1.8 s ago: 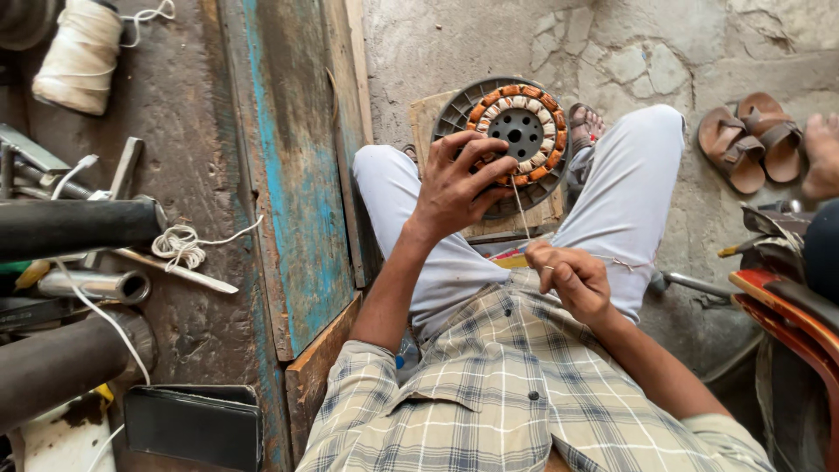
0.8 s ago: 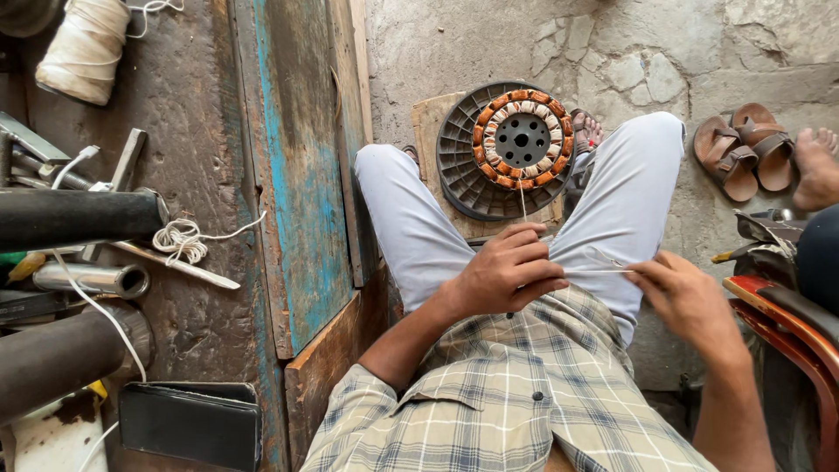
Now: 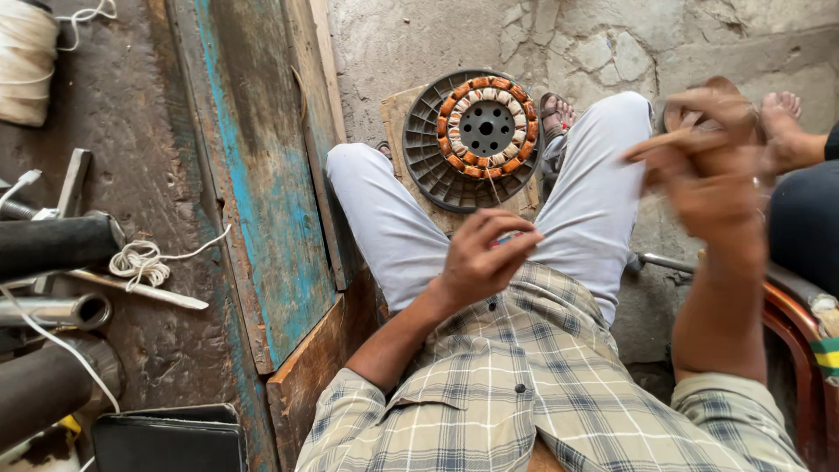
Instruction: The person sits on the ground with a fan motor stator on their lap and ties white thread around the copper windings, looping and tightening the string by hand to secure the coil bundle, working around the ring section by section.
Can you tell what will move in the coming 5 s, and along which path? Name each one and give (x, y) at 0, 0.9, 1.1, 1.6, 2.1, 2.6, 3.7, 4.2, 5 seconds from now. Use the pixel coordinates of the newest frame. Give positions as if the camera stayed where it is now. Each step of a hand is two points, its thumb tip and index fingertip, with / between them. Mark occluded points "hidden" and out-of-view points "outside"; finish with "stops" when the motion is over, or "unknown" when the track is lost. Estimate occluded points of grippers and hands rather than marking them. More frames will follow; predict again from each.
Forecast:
white binding thread: (524, 233) (497, 189) (498, 190) (495, 189) (498, 192) (497, 192) (515, 211) (559, 231) (503, 208)
left hand: (537, 250)/(541, 235) (478, 194)/(478, 184) (480, 192)/(477, 189) (472, 180)/(463, 157) (474, 179)/(470, 165) (484, 186)/(479, 168) (496, 192)/(493, 179) (485, 163)/(480, 151) (490, 189)/(490, 157)
right hand: (658, 149)/(676, 119) (520, 191)/(522, 177) (514, 189)/(519, 177) (525, 138)/(532, 135) (518, 126)/(526, 122) (500, 132)/(507, 123) (565, 300)/(563, 294) (676, 273)/(661, 279) (508, 246)/(498, 236)

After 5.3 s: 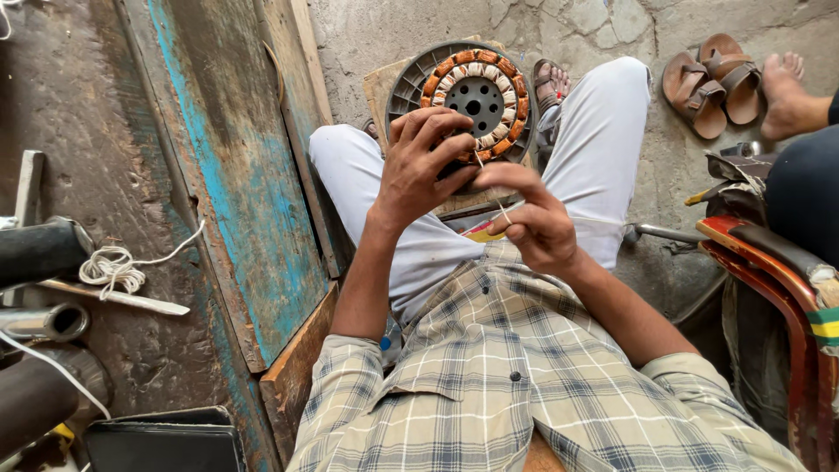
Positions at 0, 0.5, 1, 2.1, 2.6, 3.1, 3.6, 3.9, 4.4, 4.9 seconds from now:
white binding thread: (498, 203) (485, 168) (492, 175) (626, 213) (507, 199) (493, 179) (489, 171) stops
left hand: (481, 170)/(472, 141) (481, 169)/(467, 132) (480, 170)/(473, 142) (554, 257)/(566, 221) (508, 216)/(507, 201) (482, 192)/(482, 184) (479, 182)/(476, 174) (479, 184)/(478, 177) (475, 184)/(472, 176) (475, 166)/(474, 148)
right hand: (511, 231)/(498, 229) (526, 202)/(509, 218) (503, 237)/(494, 238) (778, 139)/(778, 127) (523, 207)/(524, 196) (519, 184)/(532, 178) (523, 125)/(534, 123) (519, 115)/(531, 116) (502, 96)/(512, 91) (490, 103)/(497, 84)

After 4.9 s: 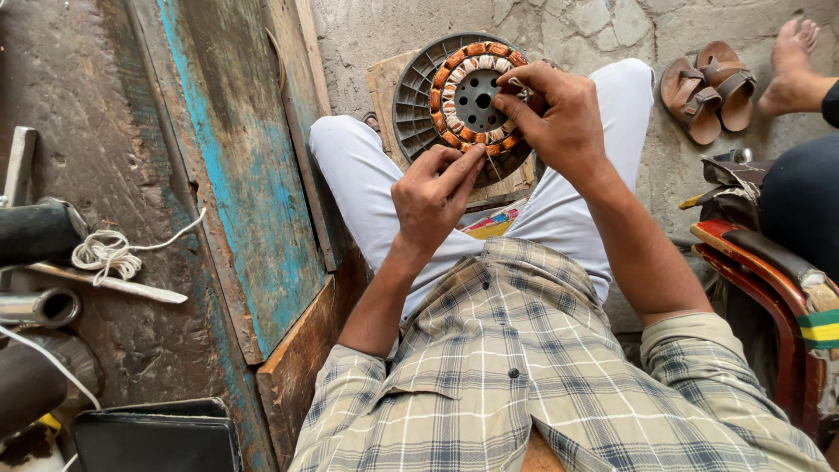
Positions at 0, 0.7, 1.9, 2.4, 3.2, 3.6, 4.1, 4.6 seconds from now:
white binding thread: (494, 168) (497, 188) (558, 204) (512, 168) (492, 197) (491, 200) (505, 201) (495, 180)
left hand: (481, 162)/(481, 143) (484, 170)/(491, 147) (486, 136)/(488, 125) (471, 142)/(484, 134) (482, 152)/(478, 136) (480, 163)/(486, 134) stops
right hand: (498, 99)/(506, 80) (482, 262)/(476, 246) (646, 226)/(631, 231) (534, 187)/(546, 144) (501, 249)/(498, 239) (497, 264)/(495, 260) (522, 279)/(511, 262) (547, 220)/(530, 244)

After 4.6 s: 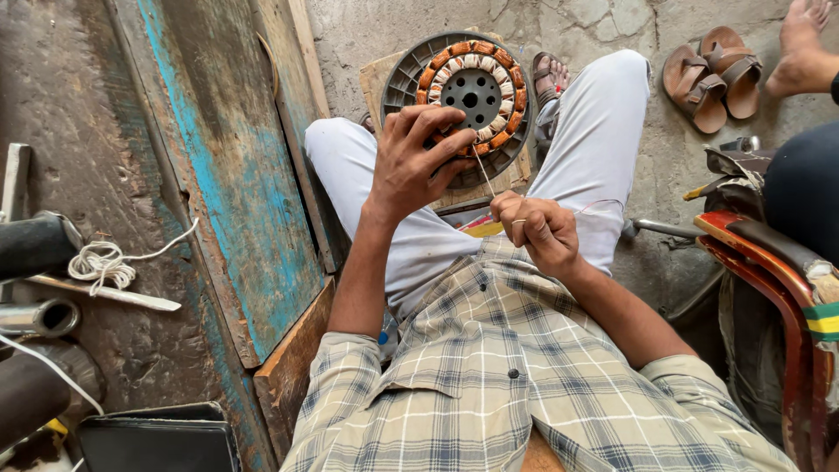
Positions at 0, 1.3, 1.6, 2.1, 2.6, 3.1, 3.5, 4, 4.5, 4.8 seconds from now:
white binding thread: (485, 177) (565, 213) (595, 204) (481, 192) (485, 185) (472, 169) (474, 169) (474, 168) (474, 169) (472, 157)
left hand: (471, 166)/(472, 136) (519, 246)/(516, 228) (524, 238)/(522, 224) (491, 225)/(493, 200) (469, 186)/(466, 174) (444, 170)/(440, 161) (462, 173)/(457, 164) (461, 168)/(456, 158) (465, 167)/(459, 147) (482, 181)/(479, 168)
right hand: (538, 217)/(524, 241) (675, 171)/(667, 186) (817, 114)/(807, 114) (517, 199)/(506, 196) (505, 187)/(513, 176) (509, 120)/(519, 120) (509, 115)/(520, 114) (493, 87)/(500, 78) (480, 103)/(485, 88) (482, 133)/(476, 101)

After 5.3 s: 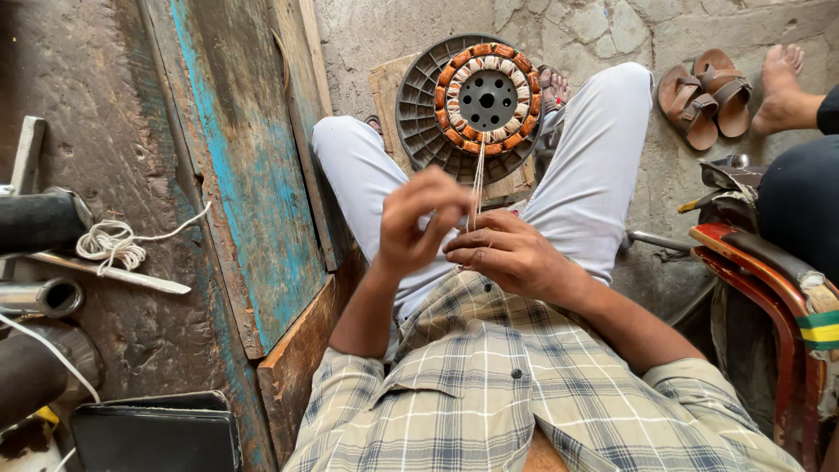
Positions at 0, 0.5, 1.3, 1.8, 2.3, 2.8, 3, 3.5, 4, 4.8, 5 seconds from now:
white binding thread: (478, 186) (491, 202) (511, 207) (499, 190) (486, 199) (483, 199) (483, 199) (489, 198) (485, 201) (500, 193) (526, 188)
left hand: (466, 207)/(476, 195) (487, 186)/(488, 173) (528, 311)/(530, 302) (488, 192)/(493, 176) (493, 141)/(488, 131) (478, 148)/(493, 128) (483, 156)/(496, 136) (480, 158)/(493, 139) (482, 152)/(477, 137) (482, 162)/(482, 138) (482, 161)/(485, 137)
right hand: (465, 269)/(452, 258) (508, 312)/(504, 298) (566, 193)/(545, 182) (497, 210)/(484, 207) (478, 221)/(472, 225) (477, 225)/(468, 225) (477, 225)/(468, 225) (485, 218)/(476, 217) (478, 239)/(466, 232) (499, 235)/(489, 225) (550, 225)/(519, 215)

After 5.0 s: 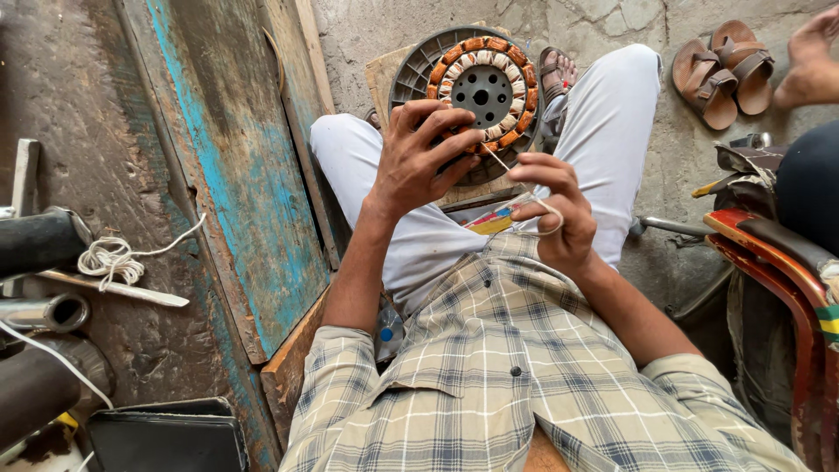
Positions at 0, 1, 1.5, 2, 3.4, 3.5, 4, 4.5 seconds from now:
white binding thread: (522, 186) (539, 214) (612, 178) (494, 166) (492, 163) (492, 162) (493, 153) (480, 182)
left hand: (479, 157)/(481, 133) (528, 234)/(511, 217) (549, 230)/(556, 196) (503, 213)/(497, 176) (489, 171)/(479, 164) (487, 172)/(477, 163) (486, 158)/(481, 146) (447, 327)/(452, 308)
right hand: (546, 224)/(516, 213) (575, 206)/(579, 200) (775, 95)/(775, 83) (515, 207)/(505, 190) (508, 96)/(516, 91) (504, 91)/(514, 89) (489, 101)/(492, 82) (475, 257)/(461, 247)

